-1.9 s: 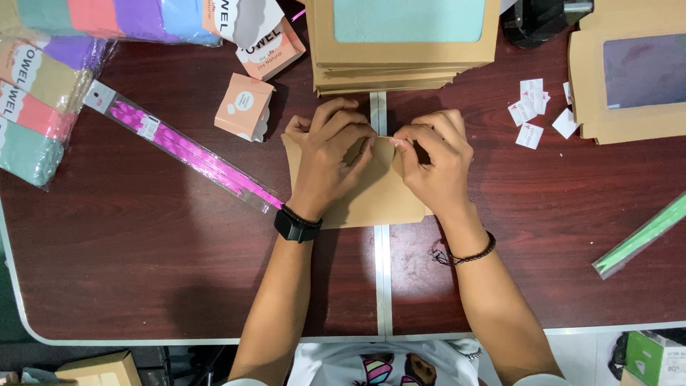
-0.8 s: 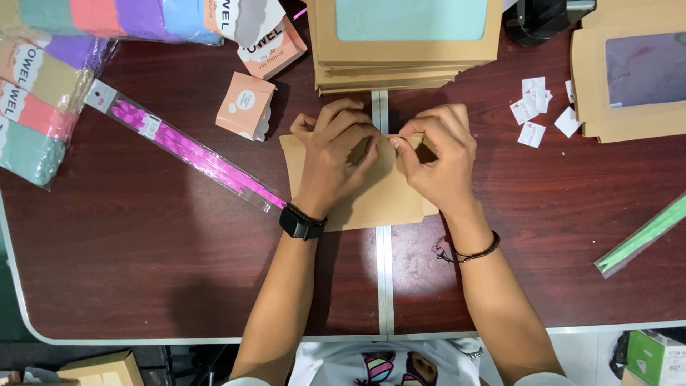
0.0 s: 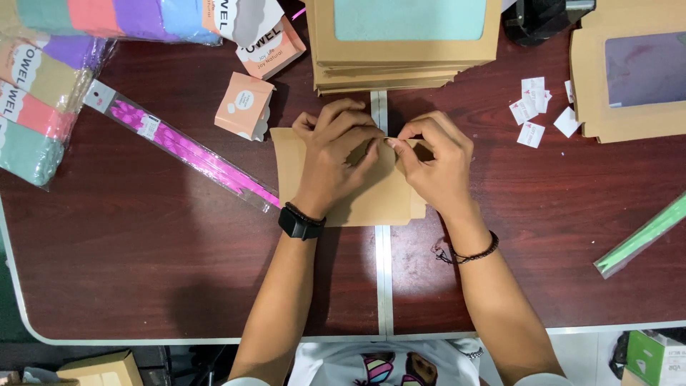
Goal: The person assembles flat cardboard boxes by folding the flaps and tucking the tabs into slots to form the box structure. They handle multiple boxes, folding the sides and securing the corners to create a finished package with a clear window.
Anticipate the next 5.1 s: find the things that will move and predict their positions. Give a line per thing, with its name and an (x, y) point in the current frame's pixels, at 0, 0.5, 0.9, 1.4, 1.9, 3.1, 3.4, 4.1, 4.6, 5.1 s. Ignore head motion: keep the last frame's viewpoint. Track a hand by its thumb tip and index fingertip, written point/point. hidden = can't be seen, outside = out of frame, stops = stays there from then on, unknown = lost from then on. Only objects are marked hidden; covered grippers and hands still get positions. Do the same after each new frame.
brown cardboard box blank with clear window: (352, 178) (348, 177) (345, 179) (341, 179) (337, 179) (380, 167) (382, 175) (379, 171) (377, 184) (379, 181)
left hand: (376, 136)/(382, 139) (376, 137)/(381, 139) (379, 139)/(381, 143) (383, 139)/(383, 142) (386, 140)/(386, 144) (311, 147)/(339, 111) (321, 135)/(333, 120) (313, 126)/(330, 119) (324, 138)/(324, 123) (325, 135)/(331, 127)
right hand: (390, 134)/(400, 137) (390, 134)/(400, 139) (388, 136)/(397, 138) (391, 137)/(398, 140) (392, 139)/(398, 136) (446, 108)/(447, 114) (447, 111)/(448, 113) (439, 129)/(438, 118) (431, 131)/(433, 120) (426, 124)/(435, 111)

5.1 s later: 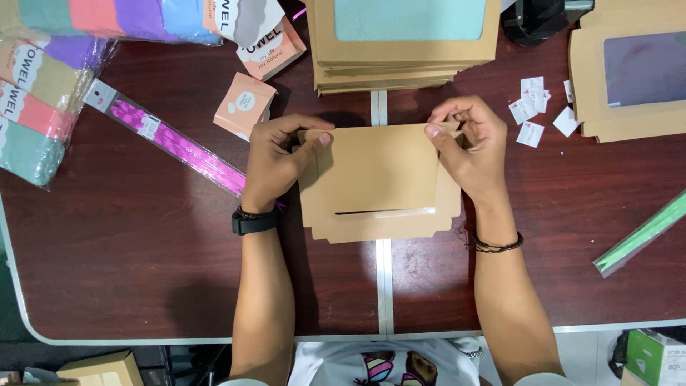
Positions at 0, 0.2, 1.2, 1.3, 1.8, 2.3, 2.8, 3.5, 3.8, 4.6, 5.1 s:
brown cardboard box blank with clear window: (379, 181) (377, 180) (370, 178) (373, 179) (376, 179) (384, 182) (387, 184) (401, 187) (405, 189) (416, 192) (421, 185)
left hand: (327, 135)/(332, 127) (338, 129)/(340, 124) (337, 125)/(331, 120) (340, 126)/(333, 123) (344, 127)/(340, 125) (354, 133)/(354, 130) (358, 134)/(356, 132) (366, 138)/(368, 137) (370, 141)/(373, 139) (381, 147)/(385, 143) (352, 135)/(368, 122)
right hand: (427, 124)/(436, 111) (430, 121)/(429, 117) (422, 121)/(426, 105) (419, 122)/(419, 106) (418, 121)/(411, 106) (422, 125)/(408, 118) (419, 127)/(410, 118) (411, 132)/(397, 123) (409, 134)/(394, 134) (399, 136)/(391, 139) (414, 127)/(403, 132)

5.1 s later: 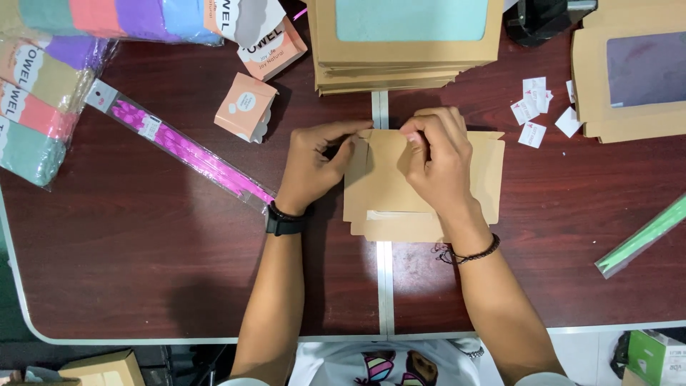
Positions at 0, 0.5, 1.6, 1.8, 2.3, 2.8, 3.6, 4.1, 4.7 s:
brown cardboard box blank with clear window: (422, 186) (372, 164) (386, 138) (389, 148) (389, 158) (389, 157) (386, 148) (393, 148) (396, 147)
left hand: (353, 135)/(369, 123) (307, 116)/(307, 95) (321, 155)/(319, 139) (310, 151)/(310, 135) (329, 155)/(317, 160) (335, 161)/(322, 144) (318, 149)/(331, 148) (325, 142)/(338, 136) (327, 146)/(331, 140)
right hand: (415, 127)/(404, 132) (442, 128)/(432, 109) (435, 117)/(447, 152) (437, 130)/(449, 165) (436, 145)/(452, 179) (440, 137)/(443, 159) (450, 125)/(455, 129) (443, 131)/(443, 135) (447, 133)/(449, 135)

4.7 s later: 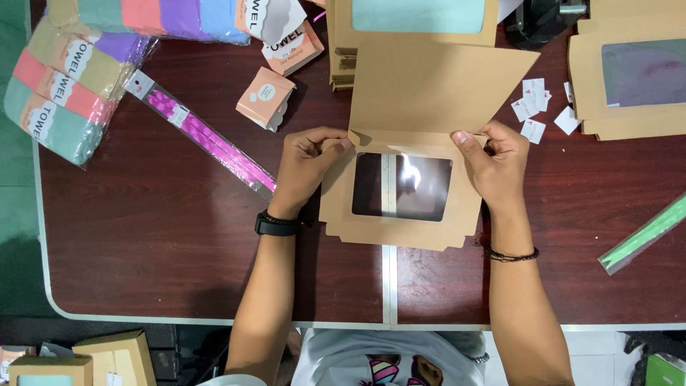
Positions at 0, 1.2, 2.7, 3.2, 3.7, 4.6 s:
brown cardboard box blank with clear window: (408, 146) (404, 151) (400, 153) (398, 157) (399, 154) (396, 135)
left hand: (342, 143)/(347, 138) (338, 145)/(346, 156) (337, 144)/(338, 160) (338, 147)/(330, 166) (342, 141)/(335, 166) (338, 131)/(336, 159)
right hand: (458, 133)/(460, 135) (455, 139)/(455, 135) (449, 142)/(448, 135) (448, 147)/(448, 140) (443, 142)/(445, 134) (450, 131)/(469, 128)

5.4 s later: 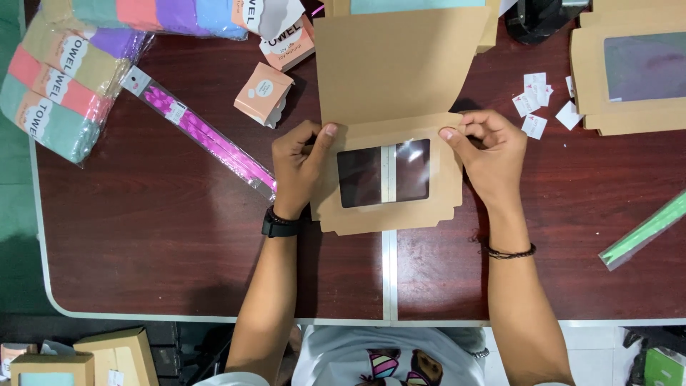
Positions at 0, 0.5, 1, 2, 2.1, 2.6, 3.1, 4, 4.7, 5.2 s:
left hand: (330, 125)/(332, 150) (331, 126)/(329, 154) (346, 132)/(338, 161) (336, 129)/(327, 157) (338, 129)/(328, 158) (344, 129)/(337, 156) (335, 129)/(332, 154) (338, 129)/(332, 156) (345, 130)/(337, 157) (358, 144)/(344, 147)
right hand: (447, 128)/(461, 121) (450, 123)/(461, 119) (451, 124)/(457, 122) (450, 132)/(454, 127) (452, 131)/(454, 126) (454, 129)/(455, 128) (450, 137)/(453, 133) (451, 129)/(453, 124) stops

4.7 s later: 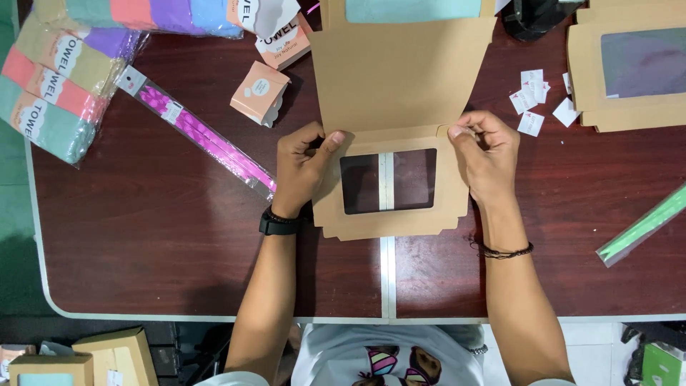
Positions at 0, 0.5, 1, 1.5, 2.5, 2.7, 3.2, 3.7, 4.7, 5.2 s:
brown cardboard box blank with clear window: (392, 134) (393, 132) (379, 177) (389, 218) (389, 232) stops
left hand: (342, 129)/(334, 156) (355, 143)/(341, 146) (319, 144)/(336, 137) (352, 197)/(353, 183) (390, 232)/(398, 206) stops
right hand: (452, 128)/(455, 123) (453, 125)/(455, 123) (447, 135)/(441, 125) (420, 188)/(420, 182) (446, 187)/(452, 183) (437, 186)/(441, 183) (412, 189)/(418, 185) (438, 185)/(447, 184) (418, 190)/(424, 186) (417, 187)/(419, 184)

